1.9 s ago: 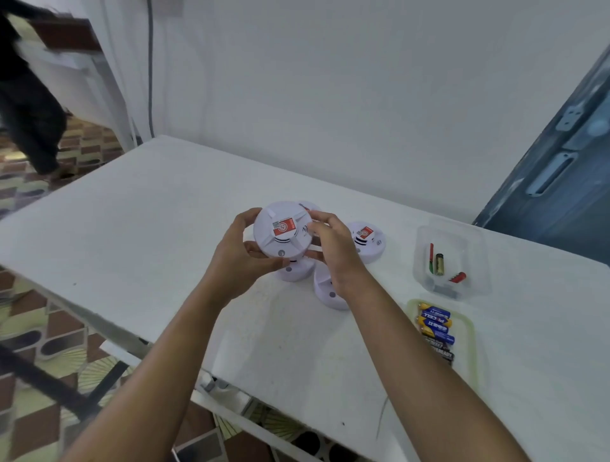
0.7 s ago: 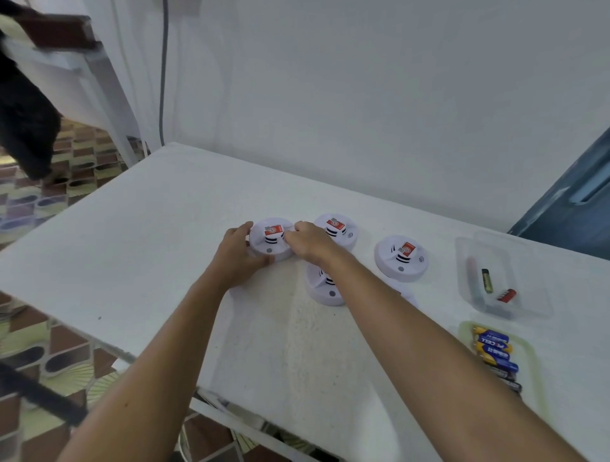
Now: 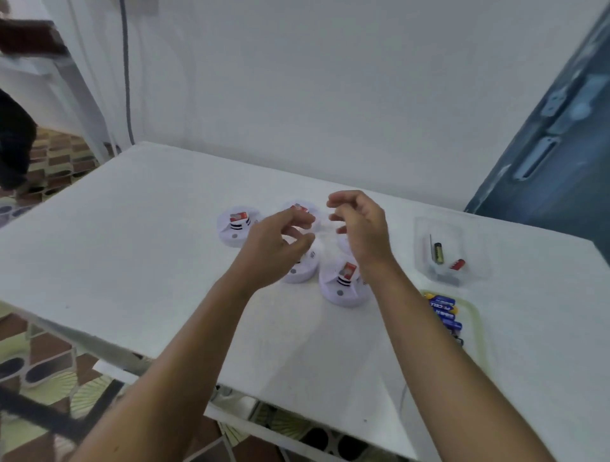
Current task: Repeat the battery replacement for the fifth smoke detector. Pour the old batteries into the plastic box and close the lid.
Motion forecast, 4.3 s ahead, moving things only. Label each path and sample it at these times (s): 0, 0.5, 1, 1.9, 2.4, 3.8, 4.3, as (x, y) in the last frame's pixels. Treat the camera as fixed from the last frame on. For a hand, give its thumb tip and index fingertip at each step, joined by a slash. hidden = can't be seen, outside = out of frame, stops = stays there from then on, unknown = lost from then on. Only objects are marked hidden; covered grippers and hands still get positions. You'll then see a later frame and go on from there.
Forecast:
clear lid with green rim: (453, 331) (453, 331) (450, 347) (438, 323) (424, 308) (451, 236) (458, 226)
clear plastic box: (448, 251) (448, 251) (448, 251) (448, 251) (448, 251) (445, 278) (451, 278)
bunch of blue and black batteries: (446, 319) (446, 319) (446, 319) (442, 316) (432, 305) (492, 248) (484, 290)
left hand: (310, 233)/(314, 219) (421, 313)/(406, 301) (416, 314)/(409, 313) (412, 294)/(412, 296) (396, 284)/(398, 287) (433, 231)/(422, 214) (432, 245)/(430, 222)
right hand: (340, 209)/(329, 200) (461, 279)/(452, 287) (477, 318)/(477, 311) (472, 287)/(470, 284) (473, 258)/(479, 255) (465, 284)/(459, 277) (473, 290)/(461, 285)

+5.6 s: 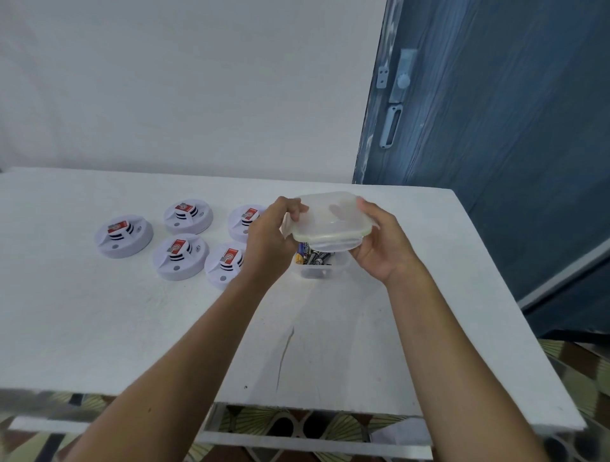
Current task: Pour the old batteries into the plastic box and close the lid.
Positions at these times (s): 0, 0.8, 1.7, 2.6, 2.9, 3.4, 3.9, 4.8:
clear lid with green rim: (328, 221) (321, 231) (321, 234) stops
left hand: (286, 237)/(294, 221) (303, 227)/(279, 225) (300, 232)/(296, 237) (301, 233)/(303, 247) (311, 230)/(310, 214) (332, 276)/(313, 231) (329, 254)/(313, 236) (328, 198)/(323, 202)
right hand: (354, 201)/(336, 205) (341, 218)/(351, 223) (336, 225)/(355, 223) (344, 225)/(346, 245) (341, 224)/(341, 244) (341, 222)/(331, 227) (342, 224)/(338, 228) (344, 207)/(334, 217)

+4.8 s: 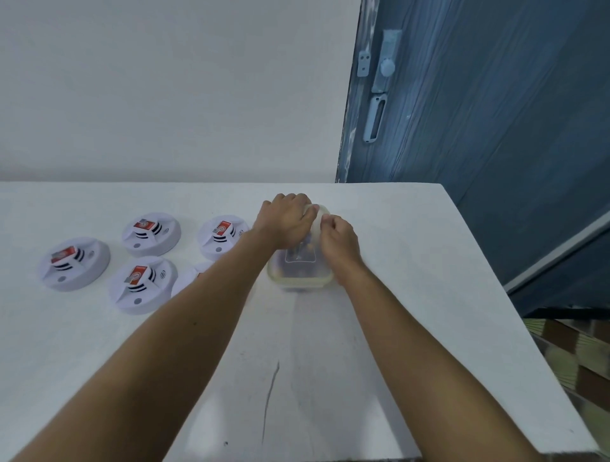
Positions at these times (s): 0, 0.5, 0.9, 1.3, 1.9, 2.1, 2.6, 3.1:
white round smoke detector: (73, 263) (73, 263) (73, 263) (73, 263) (85, 265) (98, 263) (93, 259) (93, 259)
white round smoke detector: (151, 233) (151, 233) (153, 233) (163, 234) (158, 234) stops
white round smoke detector: (224, 236) (224, 236) (218, 237) (212, 233) stops
white round smoke detector: (142, 283) (142, 283) (148, 285) (148, 283) (156, 278) stops
white round smoke detector: (192, 284) (192, 284) (198, 296) (203, 282) (208, 280) stops
clear lid with green rim: (300, 248) (291, 246) (291, 246) (291, 246) (291, 246) (291, 246) (292, 246) (286, 246)
clear plastic box: (300, 259) (290, 259) (290, 259) (290, 259) (290, 259) (290, 259) (290, 259) (285, 260)
left hand: (309, 205)/(305, 209) (253, 227)/(269, 222) (141, 255)/(143, 265) (151, 237)/(165, 224) (122, 240)/(109, 229) (134, 241)/(128, 228) (188, 264)/(175, 228) (189, 264)/(176, 230)
right hand: (328, 215)/(318, 226) (286, 231)/(272, 218) (200, 265)/(218, 231) (201, 254)/(214, 233) (192, 258)/(211, 228) (193, 260)/(210, 229) (261, 244)/(273, 214) (260, 242)/(274, 211)

